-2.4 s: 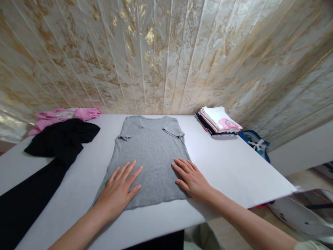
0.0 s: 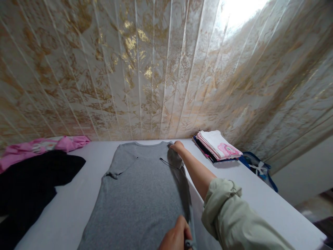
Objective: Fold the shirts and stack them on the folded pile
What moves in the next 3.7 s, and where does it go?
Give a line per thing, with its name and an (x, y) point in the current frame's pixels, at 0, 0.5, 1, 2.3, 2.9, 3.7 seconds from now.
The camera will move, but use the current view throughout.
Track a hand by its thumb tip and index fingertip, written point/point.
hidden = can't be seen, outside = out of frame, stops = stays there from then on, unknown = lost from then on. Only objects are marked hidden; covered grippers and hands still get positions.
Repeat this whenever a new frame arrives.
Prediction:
gray T-shirt: (142, 193) (137, 194) (136, 200) (139, 203) (137, 212) (138, 220)
right hand: (171, 148)/(173, 147) (157, 146)/(159, 145) (168, 153)/(167, 153) outside/(164, 245) outside outside

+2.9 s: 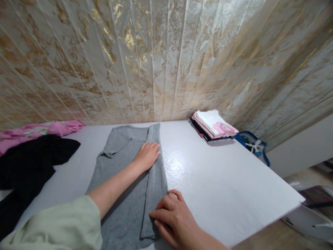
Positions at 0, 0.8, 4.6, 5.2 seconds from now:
gray T-shirt: (133, 185) (134, 191) (123, 179) (137, 174)
left hand: (158, 151)/(160, 146) (149, 161)/(151, 157) (113, 158)/(111, 152) (120, 167)/(120, 166)
right hand: (158, 222)/(150, 220) (156, 227)/(149, 227) (109, 135)/(113, 134) (128, 132)/(129, 133)

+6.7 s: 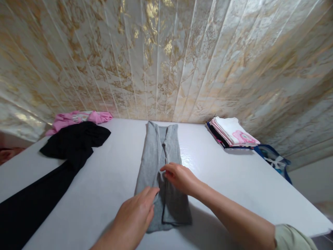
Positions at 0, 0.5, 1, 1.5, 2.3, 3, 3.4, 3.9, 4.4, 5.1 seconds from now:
left hand: (148, 204)/(160, 193) (148, 228)/(156, 226) (158, 221)/(159, 220) (156, 230)/(159, 229) (157, 229)/(160, 230) (160, 229)/(165, 228) (158, 228)/(164, 229) (158, 227)/(164, 228) (158, 229)/(165, 228) (157, 156)/(161, 153)
right hand: (168, 174)/(161, 172) (169, 218)/(166, 212) (172, 216)/(168, 216) (171, 227)/(167, 220) (171, 226)/(166, 227) (172, 173)/(173, 176) (170, 169)/(171, 170) (161, 164)/(163, 165) (161, 162)/(164, 163) (155, 198)/(155, 175)

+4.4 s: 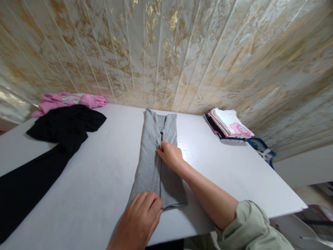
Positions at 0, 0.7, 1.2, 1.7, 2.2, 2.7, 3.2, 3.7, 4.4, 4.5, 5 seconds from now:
left hand: (156, 208)/(162, 208) (155, 143)/(159, 140) (157, 129)/(160, 129) (158, 128)/(159, 128) (157, 131)/(159, 131) (157, 139)/(161, 136) (155, 153)/(160, 153) (153, 182)/(162, 173) (163, 219)/(167, 196) (164, 211)/(168, 189) (159, 222)/(170, 196)
right hand: (159, 149)/(162, 150) (153, 181)/(153, 160) (163, 131)/(163, 128) (163, 131)/(162, 130) (166, 132)/(162, 131) (167, 142)/(160, 140) (170, 153)/(161, 151) (174, 180)/(162, 177) (183, 205)/(173, 191) (181, 207)/(171, 191) (177, 218)/(166, 205)

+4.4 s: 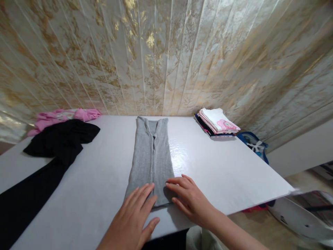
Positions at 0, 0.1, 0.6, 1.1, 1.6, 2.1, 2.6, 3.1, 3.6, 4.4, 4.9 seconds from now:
gray T-shirt: (151, 160) (151, 160) (152, 161) (153, 168) (153, 166) (153, 162) (153, 163) (153, 164) (154, 166) (154, 161) (155, 163)
left hand: (157, 216)/(159, 194) (157, 209)/(160, 188) (154, 221)/(161, 194) (152, 183)/(153, 184) (153, 131)/(148, 129) (151, 129)/(149, 128) (149, 131)/(152, 129) (145, 130)/(146, 129) (151, 147)/(153, 145) (154, 145)/(153, 139) (158, 152)/(154, 141)
right hand: (174, 201)/(165, 189) (173, 203)/(163, 190) (170, 215)/(159, 203) (166, 192)/(166, 195) (159, 128)/(163, 127) (159, 129)/(160, 128) (162, 129)/(159, 128) (162, 127)/(161, 127) (154, 147)/(155, 145) (160, 126)/(156, 125) (155, 127)/(153, 127)

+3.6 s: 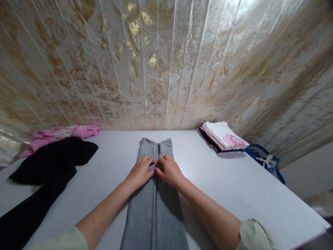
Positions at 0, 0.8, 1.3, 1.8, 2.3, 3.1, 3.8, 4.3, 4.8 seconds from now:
gray T-shirt: (155, 193) (155, 188) (157, 188) (156, 188) (154, 187) stops
left hand: (153, 169)/(155, 166) (155, 167)/(155, 159) (160, 174)/(156, 160) (161, 174)/(157, 161) (143, 148)/(142, 146) (138, 148)/(139, 143) (142, 143)/(141, 144) unknown
right hand: (156, 169)/(157, 166) (162, 144)/(158, 142) (156, 144)/(154, 143) (151, 140)/(150, 138) (149, 142)/(149, 142) (145, 146)/(148, 146) (140, 142)/(140, 143) (144, 143)/(145, 141) (152, 140)/(151, 135)

